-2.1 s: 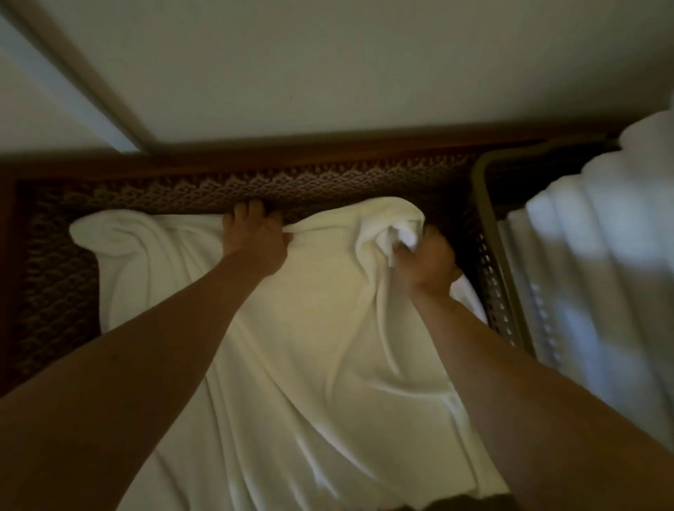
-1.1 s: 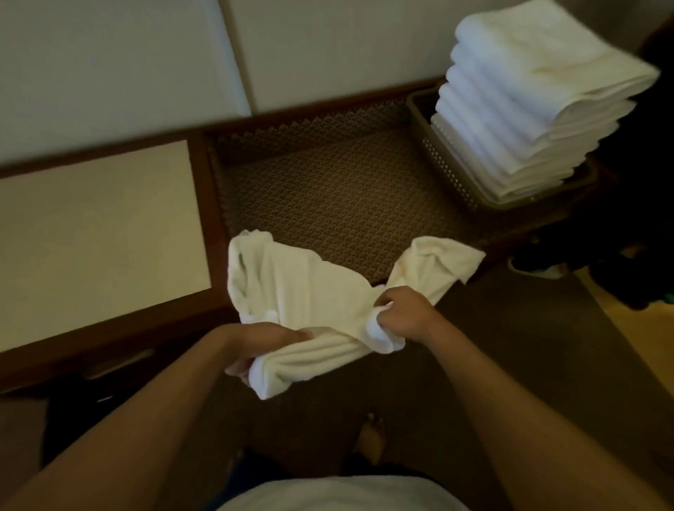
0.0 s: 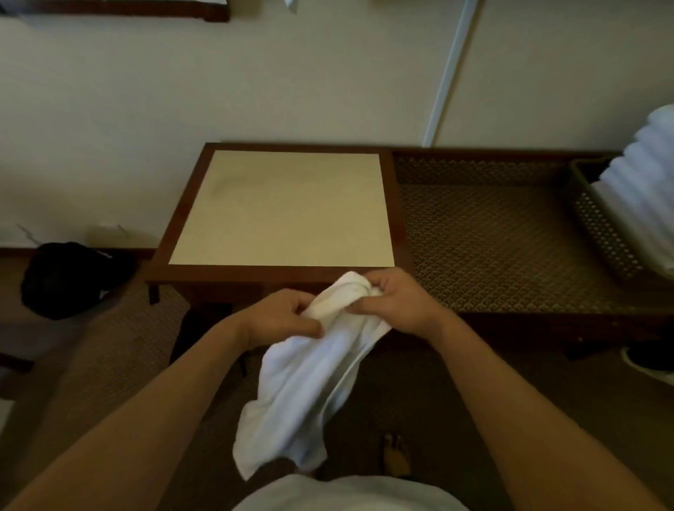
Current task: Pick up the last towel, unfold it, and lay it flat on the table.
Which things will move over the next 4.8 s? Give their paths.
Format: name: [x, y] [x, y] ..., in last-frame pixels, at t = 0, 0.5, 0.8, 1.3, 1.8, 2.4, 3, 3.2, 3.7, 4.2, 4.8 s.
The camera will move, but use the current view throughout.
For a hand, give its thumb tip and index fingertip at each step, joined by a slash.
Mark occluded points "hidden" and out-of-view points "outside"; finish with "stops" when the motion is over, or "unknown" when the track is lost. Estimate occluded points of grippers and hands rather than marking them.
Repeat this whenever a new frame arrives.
white towel: [307, 374] [365, 373] [395, 325] [352, 359] [357, 356] [371, 354] [382, 353] [382, 355] [372, 356] [380, 343] [411, 333]
left hand: [324, 331]/[332, 320] [371, 326]/[365, 336] [350, 360]/[354, 358] [394, 313]/[388, 308] [334, 321]/[336, 334] [361, 301]/[364, 294] [376, 323]/[371, 332] [387, 316]/[391, 315] [379, 311]/[377, 307] [378, 314]/[384, 313] [401, 301]/[404, 306]
right hand: [347, 308]/[341, 298] [367, 344]/[357, 295] [416, 278]/[409, 264] [375, 317]/[376, 315] [420, 328]/[420, 321] [381, 319]/[385, 298] [410, 295]/[407, 304] [387, 304]/[381, 304] [387, 307]/[374, 305] [399, 281]/[388, 284] [414, 254]/[406, 253]

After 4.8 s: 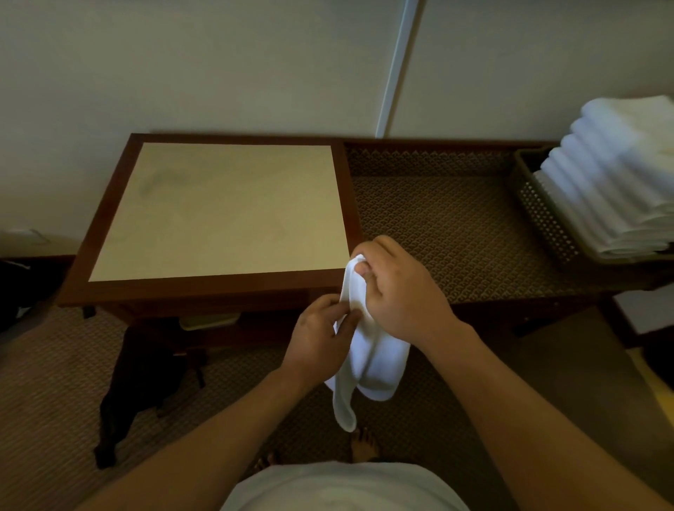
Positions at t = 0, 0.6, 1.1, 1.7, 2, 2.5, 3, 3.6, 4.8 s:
white towel: [366, 348] [339, 331] [322, 331] [327, 320] [285, 320] [260, 335] [273, 346] [250, 356] [262, 214]
left hand: [355, 311]/[359, 315] [305, 336]/[310, 342] [287, 335]/[286, 335] [234, 312]/[239, 310] [193, 280]/[198, 275] [145, 279]/[159, 269] [200, 290]/[207, 287] [167, 286]/[163, 286] [228, 136]/[204, 145]
right hand: [364, 264]/[356, 263] [362, 250]/[351, 249] [336, 245]/[325, 243] [396, 224]/[383, 217] [411, 262]/[400, 261] [366, 281]/[353, 284] [370, 297]/[358, 295] [366, 289]/[353, 292] [378, 147]/[375, 151]

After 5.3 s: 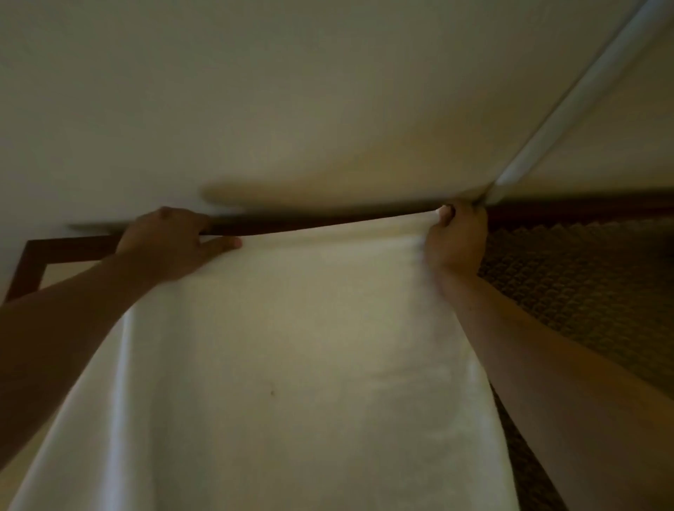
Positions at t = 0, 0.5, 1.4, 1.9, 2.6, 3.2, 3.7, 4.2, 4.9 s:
white towel: [295, 374] [258, 379] [210, 377] [236, 442] outside outside outside outside [200, 502]
left hand: [240, 237]/[217, 226] [237, 232]/[205, 247] [63, 240]/[36, 246] [18, 296]/outside outside outside outside outside outside
right hand: [454, 214]/[449, 214] [249, 251]/[258, 229] [222, 262]/[242, 227] [240, 256]/[257, 226] outside outside outside outside outside

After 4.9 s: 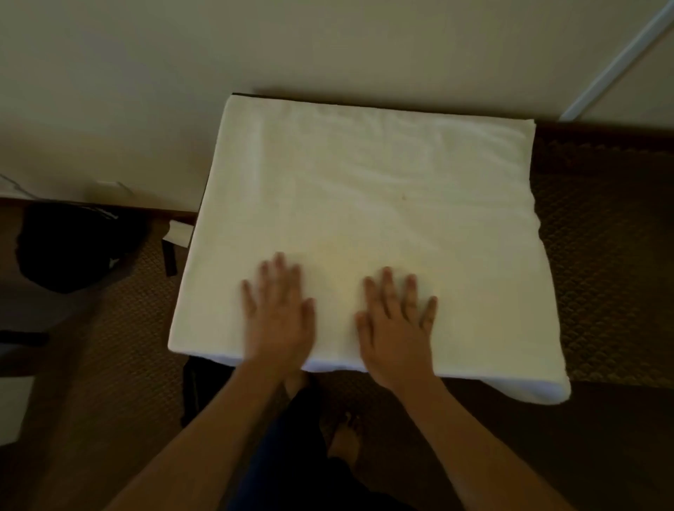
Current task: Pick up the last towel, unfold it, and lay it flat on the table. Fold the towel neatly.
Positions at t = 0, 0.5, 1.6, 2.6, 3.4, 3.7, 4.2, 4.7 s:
white towel: [374, 232] [367, 239] [386, 211] [396, 203] [362, 212] [341, 211] [324, 210] [303, 208]
left hand: [306, 301]/[289, 267] [314, 177]/[300, 148] [404, 132]/[389, 109] [407, 133]/[391, 115] [256, 129]/[246, 105] [242, 130]/[227, 137] [221, 118]/[213, 117] [210, 53]/[204, 73]
right hand: [360, 314]/[371, 280] [332, 186]/[348, 161] [529, 130]/[523, 141] [445, 140]/[455, 121] [266, 187]/[285, 171] [195, 198]/[228, 200] [207, 188]/[213, 192] [198, 129]/[191, 152]

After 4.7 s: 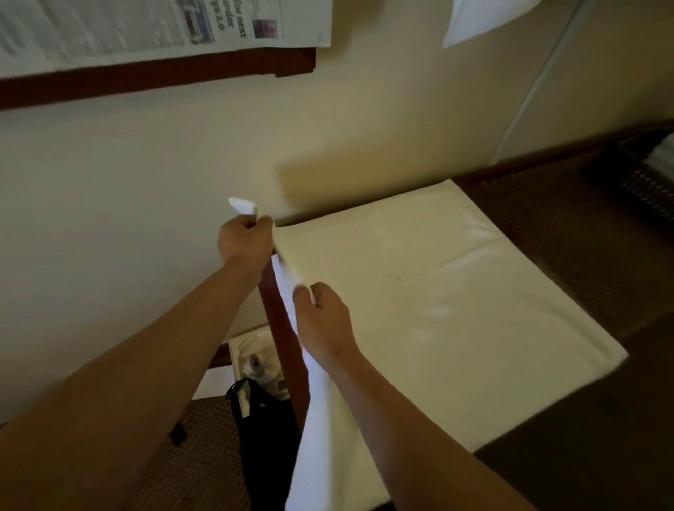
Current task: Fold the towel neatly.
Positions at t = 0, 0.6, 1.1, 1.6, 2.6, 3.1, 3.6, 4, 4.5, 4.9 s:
white towel: [421, 316] [461, 284] [438, 268] [437, 265] [469, 280] [472, 285] [469, 285] [458, 281] [467, 291] [507, 306]
left hand: [263, 219]/[265, 237] [473, 168]/[477, 181] [379, 209]/[364, 195] [372, 204]/[352, 206] [392, 243]/[383, 260] [391, 263]/[390, 286] [423, 247]/[393, 233] [401, 226]/[371, 216] [394, 232]/[384, 227] [483, 381]/[456, 394]
right hand: [302, 289]/[309, 313] [514, 214]/[505, 230] [454, 184]/[458, 194] [461, 176]/[465, 182] [494, 212]/[499, 214] [501, 224]/[505, 220] [461, 232]/[450, 212] [456, 198]/[451, 182] [494, 198]/[495, 185] [546, 310]/[538, 289]

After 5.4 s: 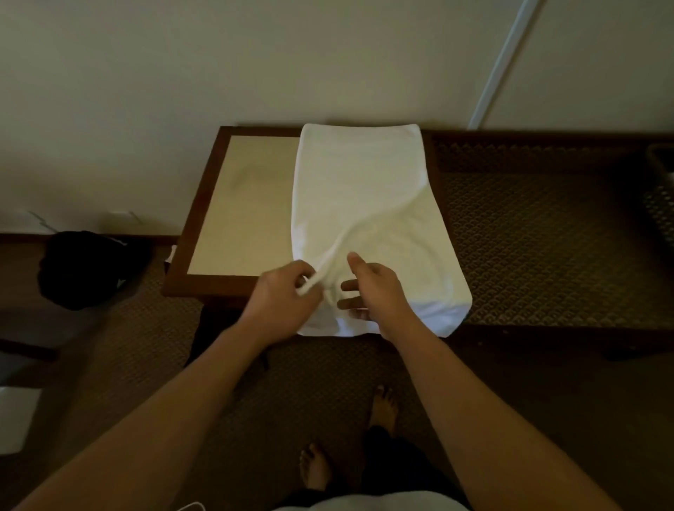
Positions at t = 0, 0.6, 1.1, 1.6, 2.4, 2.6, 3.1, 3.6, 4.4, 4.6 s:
white towel: [369, 227] [374, 248] [375, 246] [370, 241] [369, 231] [368, 229] [366, 231] [366, 226] [366, 220] [368, 216]
left hand: [320, 283]/[319, 282] [301, 292]/[299, 298] [306, 294]/[311, 296] [295, 293]/[301, 301] [291, 296]/[287, 300] [293, 299]/[280, 288] [303, 277]/[289, 280] [299, 241]/[290, 256] [302, 231]/[286, 236] [348, 247]/[339, 229]
right hand: [351, 256]/[347, 274] [454, 316]/[447, 318] [449, 306]/[439, 306] [450, 312]/[442, 320] [451, 307]/[447, 316] [447, 305]/[444, 316] [443, 289]/[447, 304] [449, 260]/[448, 273] [446, 243]/[455, 242] [392, 249]/[402, 226]

